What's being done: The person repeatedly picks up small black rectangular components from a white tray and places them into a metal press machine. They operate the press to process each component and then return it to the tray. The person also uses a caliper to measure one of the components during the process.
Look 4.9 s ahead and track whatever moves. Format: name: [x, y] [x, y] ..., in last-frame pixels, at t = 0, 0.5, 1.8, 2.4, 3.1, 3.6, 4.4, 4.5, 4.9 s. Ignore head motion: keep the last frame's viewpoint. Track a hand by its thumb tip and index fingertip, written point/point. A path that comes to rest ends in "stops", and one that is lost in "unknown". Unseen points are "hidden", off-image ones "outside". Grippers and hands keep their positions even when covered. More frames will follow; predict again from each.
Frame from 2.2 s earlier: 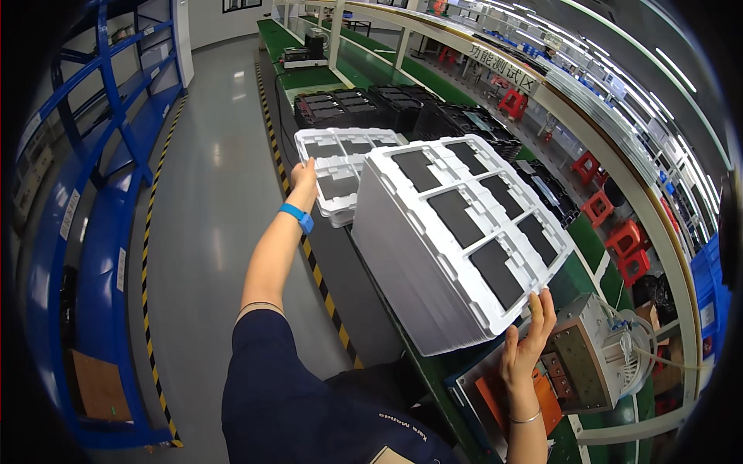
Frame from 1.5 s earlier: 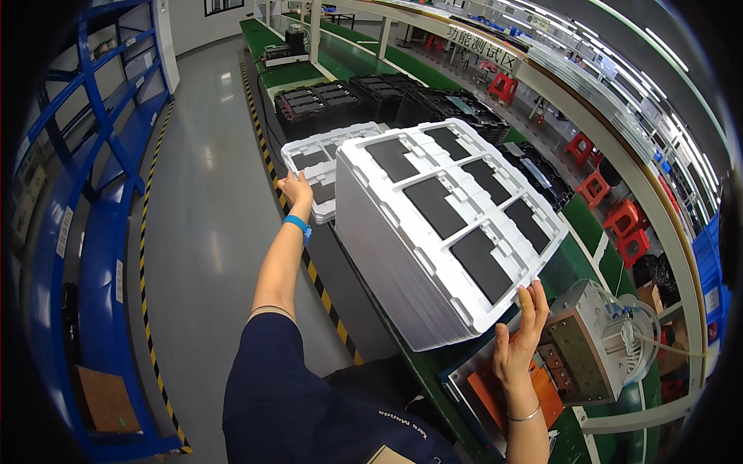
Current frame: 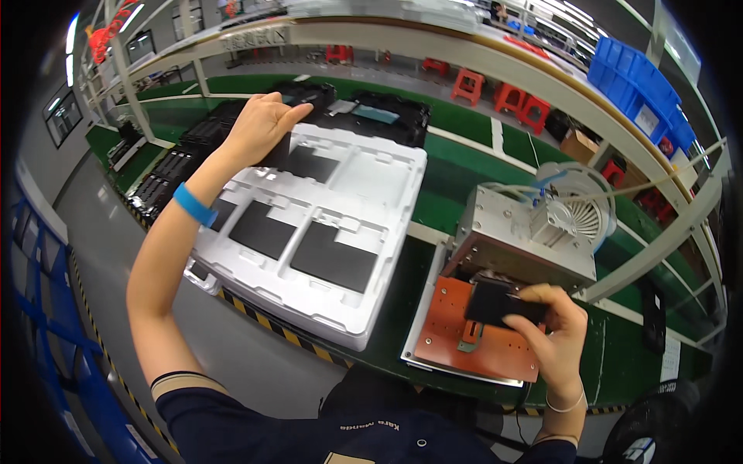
black L-shaped flat component: [502, 305] [499, 333] [494, 325] [493, 320] [493, 329] [495, 318] [337, 281] [243, 139] [261, 151]
black L-shaped flat component: [274, 151] [316, 174] [316, 174] [316, 174] [316, 174] [316, 174] [316, 174] [316, 174] [301, 177]
left hand: [306, 111]/[281, 129] [374, 237]/[358, 233] [473, 387]/[483, 334] [475, 387]/[483, 335] [480, 381]/[482, 338] [474, 380]/[485, 332] [319, 284]/[288, 219] [226, 149]/[209, 107] [246, 147]/[240, 132]
right hand: [505, 316]/[520, 293] [499, 334]/[505, 322] [493, 350]/[502, 328] [494, 345]/[503, 323] [494, 346]/[503, 325] [496, 342]/[503, 328] [446, 274]/[446, 241] [386, 225]/[388, 198] [307, 203]/[315, 184]

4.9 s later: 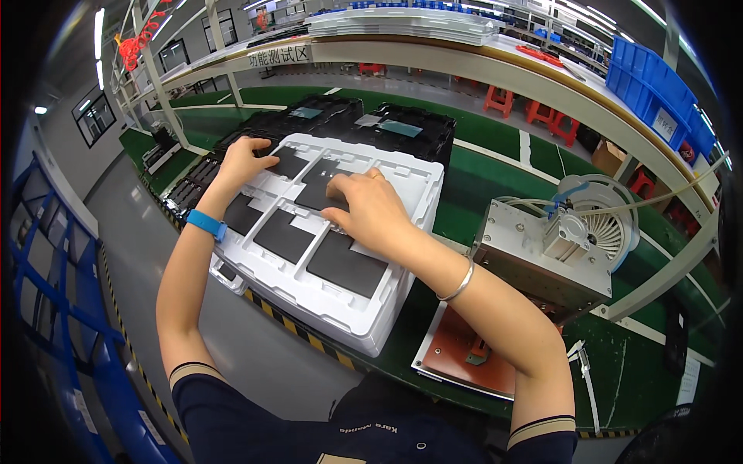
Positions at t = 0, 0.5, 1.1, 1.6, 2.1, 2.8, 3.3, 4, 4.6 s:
black L-shaped flat component: [322, 189] [464, 260] [501, 355] [496, 356] [503, 358] [507, 330] [506, 338] [508, 332] [508, 330]
left hand: [273, 159]/[268, 144] [260, 198]/[272, 165] [475, 402]/[489, 361] [469, 407]/[486, 367] [468, 410]/[487, 366] [481, 390]/[495, 344] [476, 396]/[492, 350] [477, 388]/[494, 346] [479, 381]/[496, 343]
right hand: [327, 214]/[335, 196] [493, 275]/[499, 243] [506, 352]/[508, 342] [504, 354]/[505, 329] [501, 376]/[515, 351] [503, 359]/[516, 340] [503, 364]/[515, 344] [503, 360]/[515, 341] [503, 356]/[515, 341]

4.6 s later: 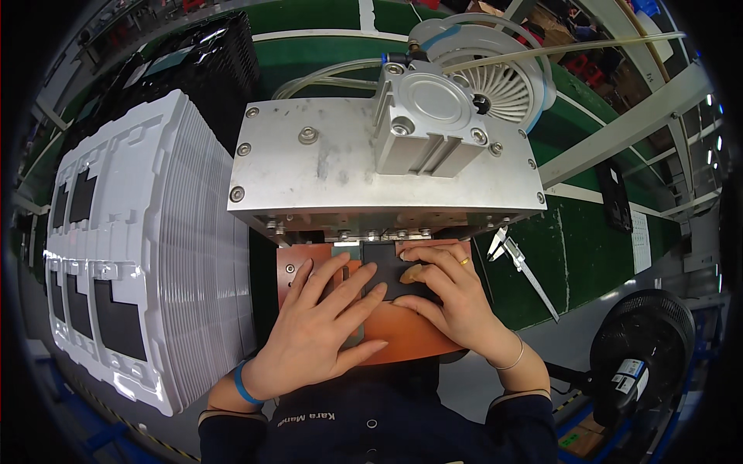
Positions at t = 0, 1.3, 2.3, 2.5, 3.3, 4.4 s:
black L-shaped flat component: [390, 273] [393, 297] [394, 296] [395, 296] [400, 296] [394, 286]
left hand: [380, 347]/[380, 292] [382, 354]/[385, 313] [381, 350]/[384, 312] [381, 350]/[384, 312] [381, 352]/[386, 313] [383, 364]/[387, 303]
right hand: [400, 303]/[408, 280] [413, 276]/[392, 254] [413, 278]/[389, 255] [412, 282]/[389, 259] [437, 291]/[439, 264] [410, 310]/[412, 280]

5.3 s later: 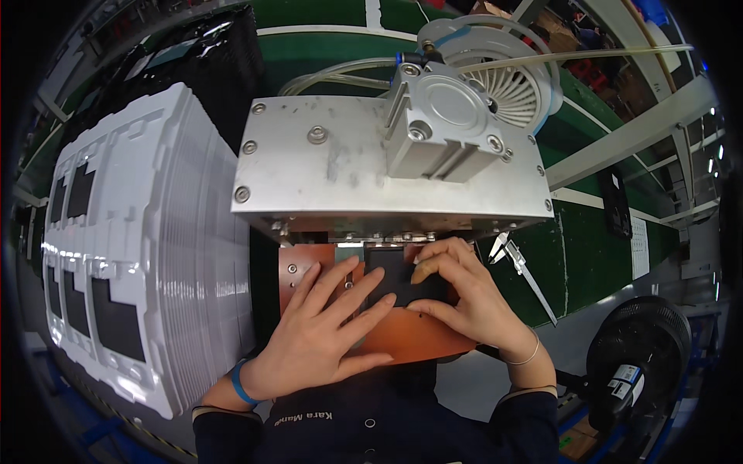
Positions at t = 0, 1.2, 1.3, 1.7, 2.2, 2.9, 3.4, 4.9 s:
black L-shaped flat component: [397, 278] [48, 193] [87, 172] [113, 177] stops
black L-shaped flat component: [80, 191] [80, 191] [80, 191] [80, 191] [97, 173] [387, 320] [392, 306] [393, 275]
black L-shaped flat component: [75, 304] [75, 304] [75, 304] [75, 304] [96, 300] [154, 207] [114, 217] [114, 217]
left hand: [384, 357]/[387, 300] [56, 163]/[71, 148] [89, 144]/[104, 132] [59, 219]/[56, 228] [100, 258]/[95, 267] [168, 152]/[150, 160] [367, 396]/[361, 355] [388, 361]/[383, 295]
right hand: [418, 304]/[421, 279] [293, 371]/[288, 359] [280, 379]/[274, 366] [149, 227]/[140, 212] [108, 183]/[105, 151] [407, 319]/[411, 291] [399, 290]/[397, 276] [409, 306]/[413, 278]

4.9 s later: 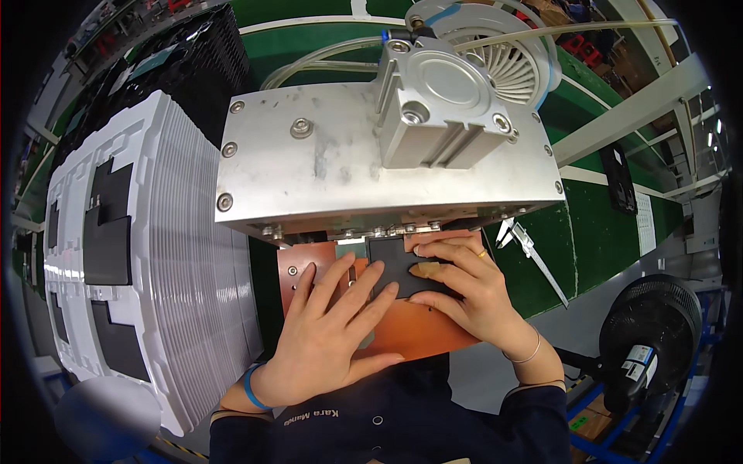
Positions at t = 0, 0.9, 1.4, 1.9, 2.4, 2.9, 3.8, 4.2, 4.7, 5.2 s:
black L-shaped flat component: [398, 269] [399, 275] [402, 283] [397, 278] [411, 273] [102, 423] [73, 211] stops
black L-shaped flat component: [107, 238] [107, 238] [107, 238] [107, 238] [107, 238] [107, 238] [433, 303] [400, 304] [399, 306] [405, 307]
left hand: [398, 358]/[389, 290] [395, 362]/[390, 299] [394, 364]/[391, 301] [390, 360]/[389, 301] [388, 343]/[388, 287] [110, 399]/[49, 353] [172, 453]/[145, 433] [395, 370]/[393, 319] [394, 374]/[393, 323] [393, 380]/[390, 320]
right hand: [417, 300]/[419, 271] [417, 306]/[420, 277] [417, 307]/[421, 279] [415, 306]/[420, 279] [427, 298]/[431, 269] [232, 339]/[219, 255] [444, 331]/[447, 298] [408, 296]/[400, 276] [407, 288]/[388, 271] [421, 336]/[423, 303]

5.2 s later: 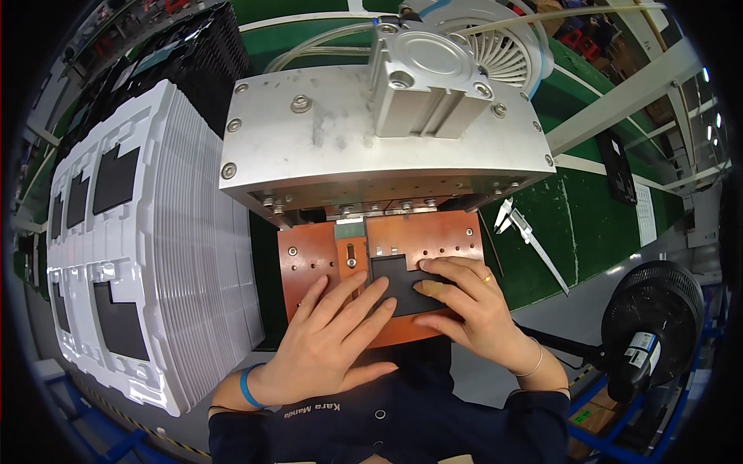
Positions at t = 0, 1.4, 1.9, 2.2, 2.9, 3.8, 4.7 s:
black L-shaped flat component: [403, 288] [408, 275] [407, 275] [404, 265] [449, 258] [363, 347] [102, 282]
left hand: [393, 364]/[388, 302] [398, 353]/[393, 285] [399, 348]/[392, 284] [397, 345]/[393, 282] [394, 333]/[396, 289] [354, 363]/[351, 355] [80, 307]/[69, 299]
right hand: [420, 318]/[420, 285] [416, 291]/[419, 263] [417, 291]/[420, 262] [417, 290]/[421, 263] [460, 265]/[478, 243] [436, 238]/[439, 211] [169, 331]/[151, 293]

